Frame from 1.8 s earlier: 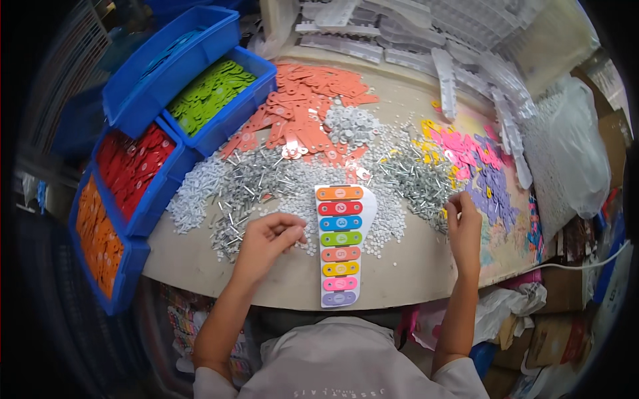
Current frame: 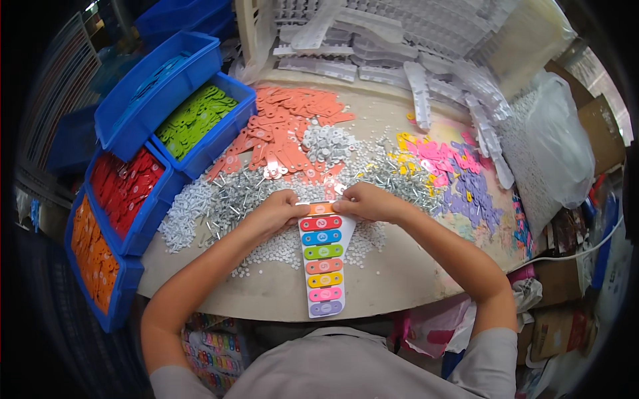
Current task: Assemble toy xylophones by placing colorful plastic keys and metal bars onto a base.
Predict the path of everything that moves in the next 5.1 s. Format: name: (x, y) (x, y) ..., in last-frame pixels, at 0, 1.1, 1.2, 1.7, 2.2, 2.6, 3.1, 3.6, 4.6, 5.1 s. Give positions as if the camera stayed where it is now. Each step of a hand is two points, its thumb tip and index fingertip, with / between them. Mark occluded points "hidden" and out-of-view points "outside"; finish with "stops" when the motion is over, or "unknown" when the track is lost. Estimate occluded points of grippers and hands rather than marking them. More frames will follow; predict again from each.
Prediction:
left hand: (311, 207)/(299, 209) (210, 199)/(208, 195) (211, 200)/(209, 197) (256, 213)/(255, 207) (304, 222)/(306, 223) (305, 219)/(300, 215) (319, 220)/(305, 219) (308, 222)/(298, 215) (205, 181)/(200, 183) (276, 229)/(278, 226)
right hand: (333, 209)/(349, 215) (420, 152)/(423, 152) (405, 160)/(408, 159) (342, 218)/(341, 219) (338, 218)/(346, 208) (335, 221)/(344, 205) (336, 223)/(351, 212) (340, 221)/(348, 202) (425, 139)/(426, 140) (396, 174)/(396, 170)

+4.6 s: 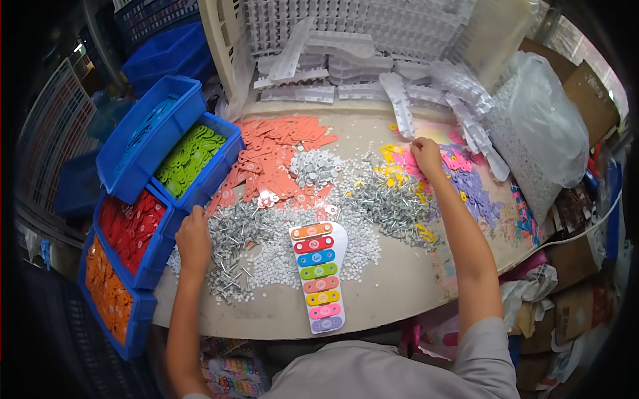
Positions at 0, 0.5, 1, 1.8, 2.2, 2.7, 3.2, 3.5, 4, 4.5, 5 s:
left hand: (205, 214)/(201, 217) (275, 254)/(277, 250) (302, 260)/(305, 259) (305, 256)/(305, 257) (314, 256)/(301, 245) (317, 255)/(305, 244) (208, 242)/(208, 234) (207, 246)/(207, 237) (204, 249)/(202, 246) (217, 248)/(214, 247) (301, 274)/(306, 272)
right hand: (414, 146)/(415, 147) (384, 187)/(383, 184) (339, 253)/(341, 249) (335, 254)/(349, 227) (332, 255)/(342, 230) (335, 254)/(343, 229) (380, 229)/(384, 225) (434, 195)/(436, 195) (434, 178)/(438, 178) (357, 261)/(357, 258) (340, 271)/(341, 267)

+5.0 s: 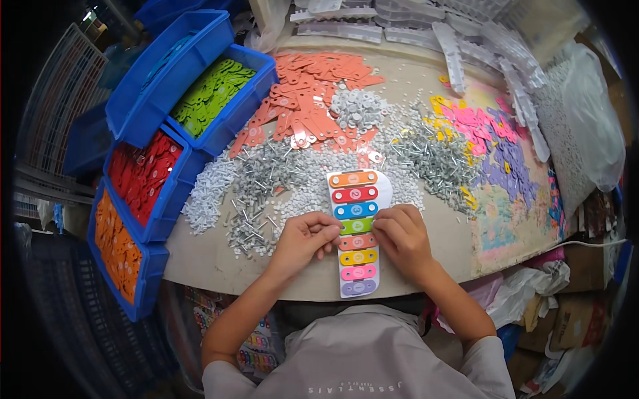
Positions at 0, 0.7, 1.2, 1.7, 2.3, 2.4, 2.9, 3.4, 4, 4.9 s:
left hand: (335, 229)/(339, 226) (347, 225)/(337, 213) (357, 223)/(344, 213) (237, 181)/(236, 180) (227, 181)/(220, 182) (227, 181)/(221, 181) (278, 222)/(278, 211) (332, 257)/(339, 251) (342, 244)/(343, 239) (352, 239)/(347, 216)
right hand: (377, 229)/(380, 224) (375, 225)/(388, 224) (377, 221)/(385, 226) (429, 209)/(430, 217) (481, 140)/(482, 134) (478, 134)/(478, 128) (478, 130)/(479, 130) (455, 171)/(456, 166) (379, 241)/(380, 238) (365, 239)/(374, 253)

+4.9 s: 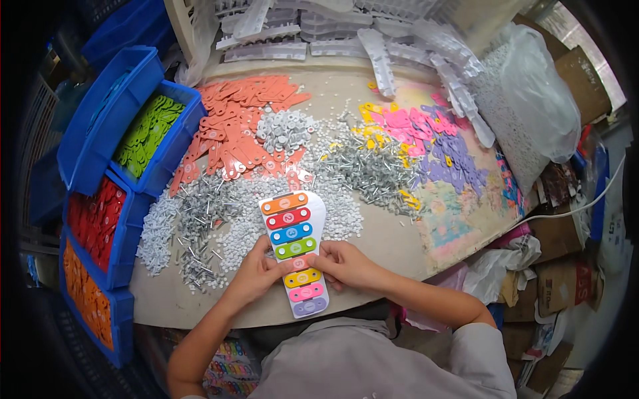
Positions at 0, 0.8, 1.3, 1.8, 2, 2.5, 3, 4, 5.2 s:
left hand: (294, 261)/(288, 239) (171, 242)/(170, 237) (178, 228)/(174, 226) (167, 230)/(161, 231) (204, 250)/(197, 248) (289, 286)/(292, 279) (299, 276)/(282, 258) (304, 276)/(290, 249) (169, 227)/(169, 231)
right hand: (307, 258)/(321, 270) (429, 159)/(433, 160) (428, 161)/(432, 162) (378, 225)/(376, 218) (341, 263)/(342, 259) (325, 273)/(328, 270) (325, 272)/(336, 263) (326, 267)/(328, 261) (403, 193)/(404, 188)

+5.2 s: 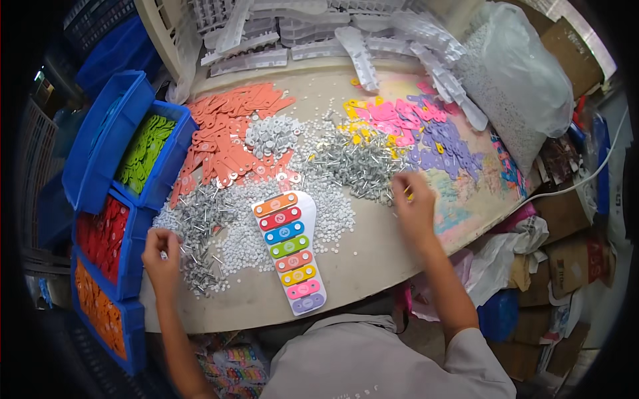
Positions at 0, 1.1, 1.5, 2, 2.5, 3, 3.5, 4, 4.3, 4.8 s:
left hand: (173, 234)/(174, 238) (299, 299)/(301, 291) (302, 292)/(286, 268) (302, 293)/(293, 272) (303, 290)/(294, 269) (252, 270)/(251, 266) (174, 235)/(172, 234) (253, 291)/(251, 286) (302, 311)/(304, 305) (308, 310)/(307, 298)
right hand: (397, 185)/(398, 180) (390, 190)/(391, 189) (328, 287)/(325, 284) (317, 289)/(326, 286) (325, 275)/(327, 279) (415, 160)/(418, 162) (412, 176)/(413, 182) (338, 295)/(340, 295) stops

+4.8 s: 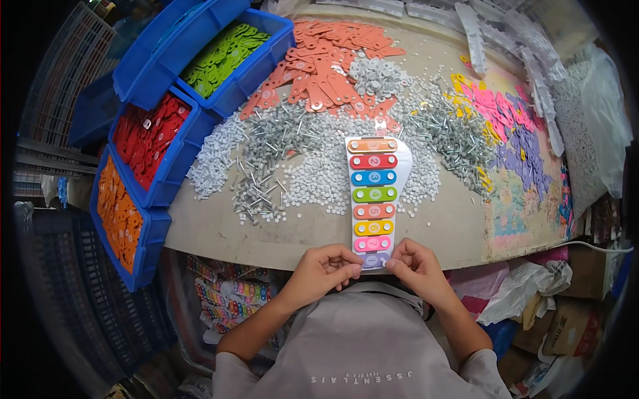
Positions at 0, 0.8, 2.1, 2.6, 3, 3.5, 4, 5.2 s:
toy xylophone with colorful keys: (374, 202) (381, 199) (218, 321) (215, 350) (223, 345) (217, 341) hidden hidden
white plastic xylophone base: (471, 38) (471, 38) (471, 38) (471, 38) (471, 38) (471, 38) (471, 38) (376, 182)
left hand: (358, 269)/(360, 256) (376, 255)/(364, 239) (241, 329)/(220, 331) (229, 347)/(227, 355) (229, 347)/(216, 345) (208, 355)/(207, 365) (281, 269)/(280, 267) (354, 214)/(331, 181)
right hand: (389, 263)/(394, 262) (389, 254)/(389, 245) (318, 255)/(320, 254) (327, 234)/(335, 238) (328, 229)/(337, 233) (325, 236)/(334, 239) (346, 213)/(349, 212) (392, 232)/(395, 198)

